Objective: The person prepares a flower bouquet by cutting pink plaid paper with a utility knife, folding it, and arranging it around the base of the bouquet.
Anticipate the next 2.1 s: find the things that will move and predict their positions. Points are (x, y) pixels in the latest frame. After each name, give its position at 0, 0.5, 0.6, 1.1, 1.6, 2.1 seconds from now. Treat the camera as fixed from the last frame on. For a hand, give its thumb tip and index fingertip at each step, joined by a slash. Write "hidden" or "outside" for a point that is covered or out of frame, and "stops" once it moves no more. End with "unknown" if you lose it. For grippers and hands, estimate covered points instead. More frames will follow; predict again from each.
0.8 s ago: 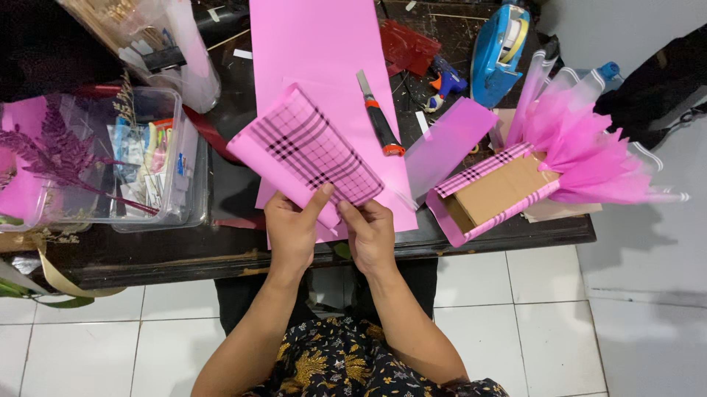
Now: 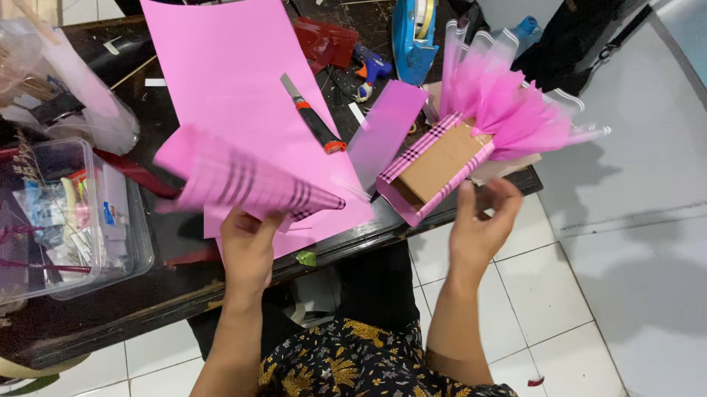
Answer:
folded pink plaid paper: (245, 182) (240, 177) (210, 185) (178, 224) (190, 217) (181, 217)
pink wrapped flower bouquet: (483, 132) (481, 125) (480, 129) (295, 179) stops
black and orange utility knife: (314, 119) (314, 119) (314, 119) (341, 123) (369, 127) (399, 131)
left hand: (287, 211)/(276, 200) (281, 217)/(270, 209) (256, 223)/(244, 215) (225, 245)/(213, 237) (235, 232)/(223, 222) (230, 236)/(213, 226)
right hand: (460, 187)/(489, 183) (453, 178)/(487, 179) (453, 188)/(485, 182) (332, 242)/(340, 202) (325, 162)/(337, 134) (409, 169)/(427, 174)

